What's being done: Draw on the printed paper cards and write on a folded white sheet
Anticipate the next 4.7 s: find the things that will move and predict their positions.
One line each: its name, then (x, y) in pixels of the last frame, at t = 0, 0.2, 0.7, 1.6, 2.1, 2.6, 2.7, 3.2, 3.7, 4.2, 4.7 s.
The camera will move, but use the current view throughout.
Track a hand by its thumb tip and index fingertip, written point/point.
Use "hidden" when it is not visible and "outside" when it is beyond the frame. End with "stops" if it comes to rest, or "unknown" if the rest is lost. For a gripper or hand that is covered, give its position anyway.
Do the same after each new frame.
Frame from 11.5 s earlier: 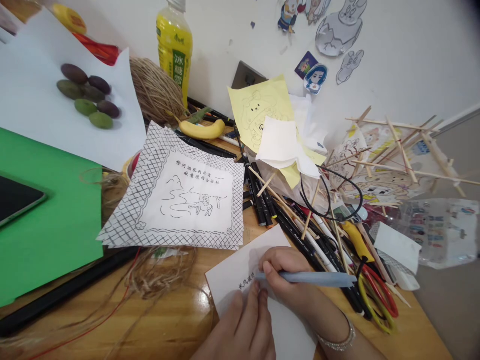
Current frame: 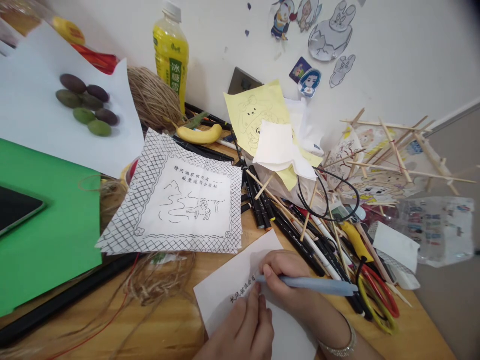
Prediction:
right hand: (265, 263)/(272, 289) (265, 263)/(271, 289) (270, 262)/(273, 282) (266, 261)/(276, 283) (267, 262)/(274, 283) (267, 262)/(274, 283) (267, 262)/(274, 284) (267, 262)/(273, 284) (268, 261)/(277, 282) (270, 260)/(280, 283) (270, 261)/(276, 281)

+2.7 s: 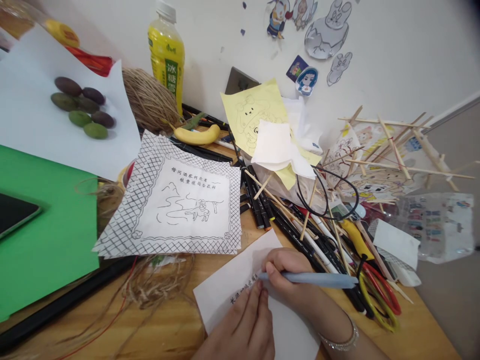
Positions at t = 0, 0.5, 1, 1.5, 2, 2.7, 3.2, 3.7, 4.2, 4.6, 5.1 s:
light blue pen: (307, 279) (307, 278) (307, 279) (309, 279) (308, 276) (307, 276) (321, 248) (370, 254) (296, 269) (302, 281) (349, 322)
folded white sheet: (256, 304) (256, 304) (256, 304) (256, 303) (256, 304) (256, 304) (261, 301) (266, 306) (273, 311) (269, 302) (265, 293)
left hand: (267, 333)/(267, 312) (267, 333)/(267, 313) (267, 332)/(267, 313) (267, 334)/(267, 314) (269, 332)/(266, 314) (268, 332)/(266, 314) (276, 336)/(272, 329) unknown
right hand: (267, 262)/(274, 284) (266, 262)/(273, 284) (268, 261)/(277, 282) (270, 260)/(280, 283) (270, 261)/(276, 281) (269, 261)/(276, 282) (287, 232)/(296, 251) (334, 217)/(331, 216) (288, 243)/(280, 246) (294, 236)/(282, 242) (298, 265)/(284, 257)

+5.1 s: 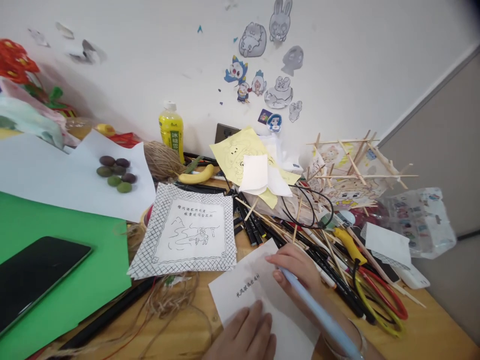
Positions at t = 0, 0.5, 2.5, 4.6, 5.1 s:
light blue pen: (315, 308) (289, 279) (291, 292) stops
right hand: (276, 269)/(266, 264) (252, 280)/(254, 286) (255, 278)/(265, 304) stops

